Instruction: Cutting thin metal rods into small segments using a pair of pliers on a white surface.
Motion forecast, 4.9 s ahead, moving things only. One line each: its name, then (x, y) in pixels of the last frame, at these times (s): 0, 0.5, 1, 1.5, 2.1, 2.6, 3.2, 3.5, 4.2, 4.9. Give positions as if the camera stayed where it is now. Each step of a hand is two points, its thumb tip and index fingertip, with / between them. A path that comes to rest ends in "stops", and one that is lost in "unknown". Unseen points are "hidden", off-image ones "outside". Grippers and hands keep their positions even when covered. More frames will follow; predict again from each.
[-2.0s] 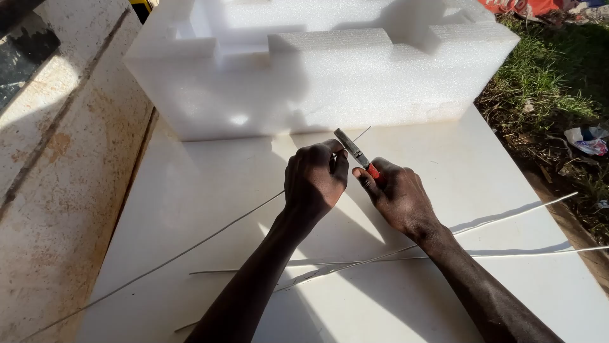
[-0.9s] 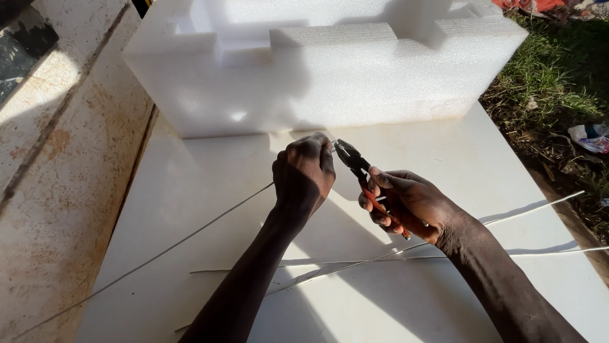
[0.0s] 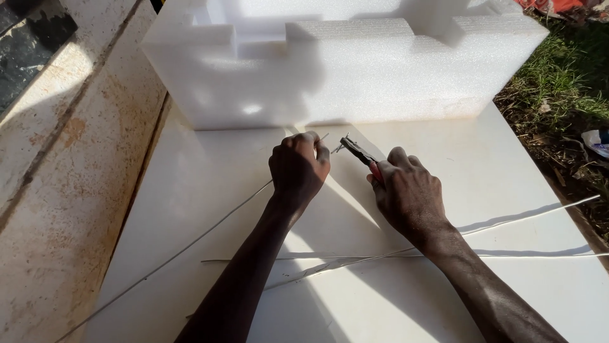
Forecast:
red-handled pliers: (370, 163) (382, 162) (381, 156) (376, 160) (373, 160) (381, 160) (374, 160) (380, 160) (375, 166) (370, 184)
long thin metal rod: (211, 230) (213, 229) (231, 219) (233, 223) (231, 222) (237, 221) (232, 219) (230, 220) (224, 211) (209, 227)
left hand: (319, 146)/(318, 148) (313, 153)/(314, 153) (334, 135)/(339, 140) (350, 144)/(355, 152) (350, 145)/(355, 156) (356, 150)/(363, 158) (347, 147)/(354, 155) (334, 140)/(337, 153) (332, 147)/(333, 160) (312, 140)/(315, 151)
right hand: (369, 173)/(384, 185) (380, 175)/(392, 182) (376, 171)/(384, 190) (371, 173)/(376, 191) (369, 172)/(380, 179) (377, 174)/(384, 184) (377, 182)/(381, 180) (374, 173)/(381, 195) (374, 177)/(389, 196) (365, 178)/(367, 203)

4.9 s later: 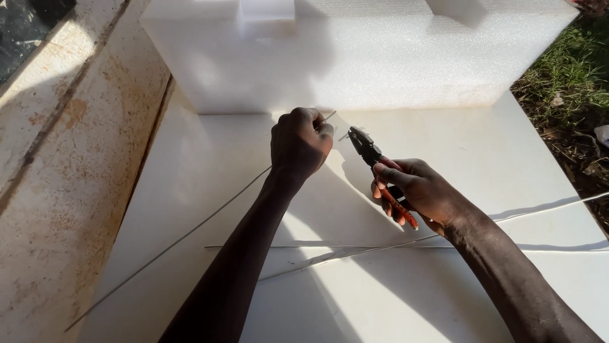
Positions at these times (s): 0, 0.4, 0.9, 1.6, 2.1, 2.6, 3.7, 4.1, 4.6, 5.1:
red-handled pliers: (381, 173) (368, 173) (395, 164) (387, 147) (385, 148) (386, 151) (385, 152) (395, 150) (387, 154) (382, 154)
long thin metal rod: (214, 213) (215, 210) (231, 220) (238, 203) (246, 201) (246, 203) (247, 208) (248, 206) (234, 205) (235, 206)
short metal rod segment: (356, 131) (358, 181) (360, 247) stops
left hand: (321, 126)/(323, 139) (320, 124)/(325, 128) (336, 147)/(345, 159) (344, 126)/(353, 136) (356, 132)/(364, 141) (358, 134)/(366, 145) (355, 140)/(358, 156) (346, 131)/(351, 145) (342, 132)/(344, 147) (337, 133)/(341, 148)
right hand: (376, 167)/(377, 193) (372, 158)/(352, 183) (402, 150)/(383, 170) (380, 164)/(375, 172) (375, 162)/(373, 176) (380, 165)/(390, 151) (388, 169)/(396, 187) (391, 156)/(389, 184) (386, 165)/(392, 190) (379, 166)/(395, 182)

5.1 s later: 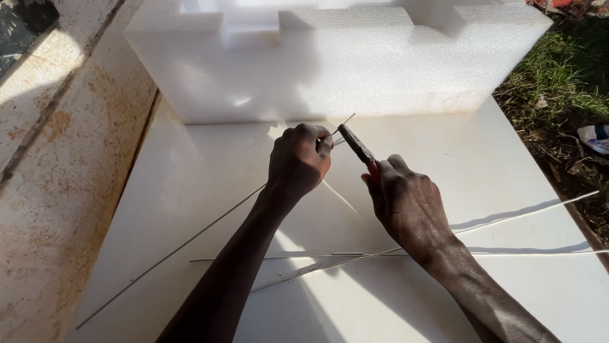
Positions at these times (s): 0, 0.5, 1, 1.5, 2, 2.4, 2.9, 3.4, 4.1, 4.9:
red-handled pliers: (369, 161) (368, 168) (370, 166) (373, 162) (373, 158) (376, 159) (370, 156) (376, 157) stops
long thin metal rod: (224, 216) (208, 221) (213, 217) (227, 207) (222, 209) (227, 208) (252, 209) (257, 209) stops
short metal rod segment: hidden (346, 134) (378, 195) stops
left hand: (325, 141)/(329, 156) (313, 136)/(316, 152) (314, 146)/(318, 146) (318, 147)/(321, 142) (311, 141)/(315, 158) (315, 140)/(319, 156) (343, 144)/(350, 157) (348, 147)/(356, 162) (352, 144)/(359, 155) (348, 143)/(352, 153)
right hand: (366, 173)/(383, 188) (365, 181)/(375, 203) (370, 184)/(383, 187) (370, 176)/(382, 188) (378, 184)/(364, 180) (378, 178)/(374, 182) (363, 170)/(366, 188) (375, 172)/(379, 183) (379, 172)/(383, 182) (374, 169)/(375, 187)

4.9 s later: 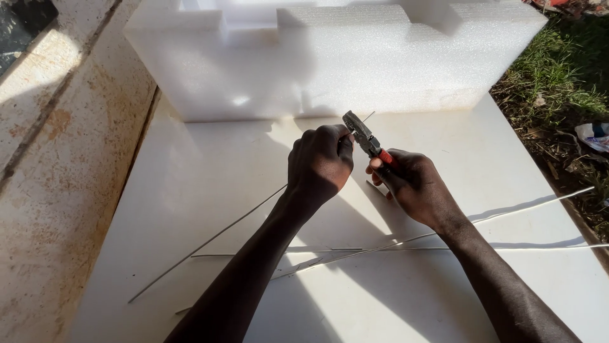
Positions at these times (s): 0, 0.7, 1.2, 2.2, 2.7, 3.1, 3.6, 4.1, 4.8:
red-handled pliers: (377, 151) (393, 144) (411, 147) (381, 151) (375, 157) (375, 159) (371, 156) (388, 147) (392, 148)
long thin metal rod: (257, 207) (251, 205) (269, 211) (241, 206) (235, 199) (215, 216) (218, 214) (252, 197) (231, 179)
short metal rod segment: hidden hidden hidden hidden hidden (352, 128) (335, 155) stops
left hand: (345, 139)/(349, 149) (345, 152)/(346, 162) (366, 183)/(370, 185) (327, 133)/(329, 152) (329, 136)/(333, 152) (307, 137)/(308, 154) (307, 145)/(310, 160) (362, 246)/(349, 220) (328, 179)/(319, 180)
right hand: (371, 165)/(372, 183) (388, 157)/(388, 171) (405, 148)/(397, 163) (378, 161)/(386, 180) (372, 165)/(379, 188) (372, 168)/(380, 190) (371, 173)/(383, 175) (386, 163)/(390, 170) (391, 164)/(391, 169)

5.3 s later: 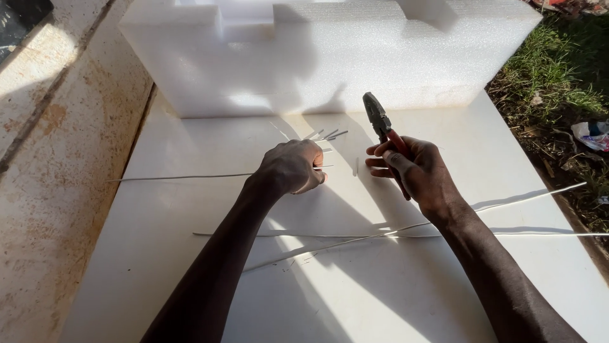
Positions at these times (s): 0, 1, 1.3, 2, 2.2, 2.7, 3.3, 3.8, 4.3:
red-handled pliers: (390, 139) (386, 137) (385, 137) (370, 142) (365, 144) (359, 148) (359, 149) (360, 150) (370, 150)
long thin metal rod: (221, 175) (220, 173) (216, 168) (237, 207) (234, 193) (250, 197) (247, 198) (252, 197) (267, 198)
left hand: (317, 170)/(313, 176) (315, 151)/(305, 148) (306, 143)/(306, 145) (316, 128)/(322, 139) (315, 125)/(321, 135) (331, 135)/(338, 148) (330, 135)/(340, 146) (334, 136)/(342, 151) (346, 139)/(354, 150)
right hand: (382, 153)/(370, 155) (380, 153)/(370, 157) (380, 152)/(370, 156) (368, 158)/(365, 162) (364, 163)/(361, 165) (360, 165)/(357, 169) (356, 164)/(357, 170) (359, 163)/(370, 158) (359, 163)/(374, 175)

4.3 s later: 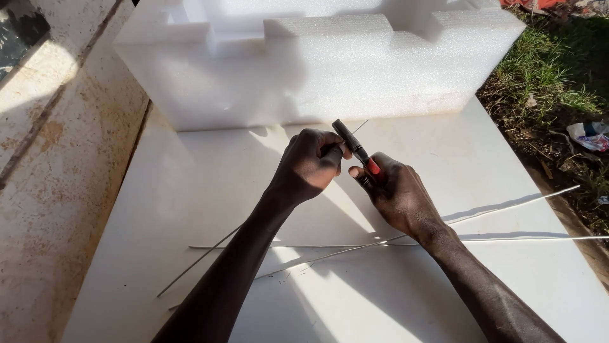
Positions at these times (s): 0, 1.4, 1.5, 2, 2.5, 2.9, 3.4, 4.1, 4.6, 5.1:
long thin metal rod: (263, 209) (237, 207) (237, 205) (212, 211) (223, 200) (234, 215) (238, 207) (266, 199) stops
short metal rod segment: hidden hidden hidden (335, 129) (313, 142) hidden hidden hidden hidden hidden
left hand: (340, 149)/(348, 160) (318, 141)/(326, 153) (318, 142)/(325, 153) (306, 147)/(313, 159) (294, 141)/(297, 147) (301, 159)/(309, 174) (304, 149)/(313, 157) (328, 147)/(339, 149) (329, 146)/(341, 155) (327, 147)/(338, 158)
right hand: (354, 171)/(369, 183) (355, 172)/(364, 190) (356, 174)/(364, 191) (354, 176)/(370, 191) (351, 166)/(366, 174) (362, 172)/(374, 181) (367, 175)/(374, 185) (356, 171)/(359, 183) stops

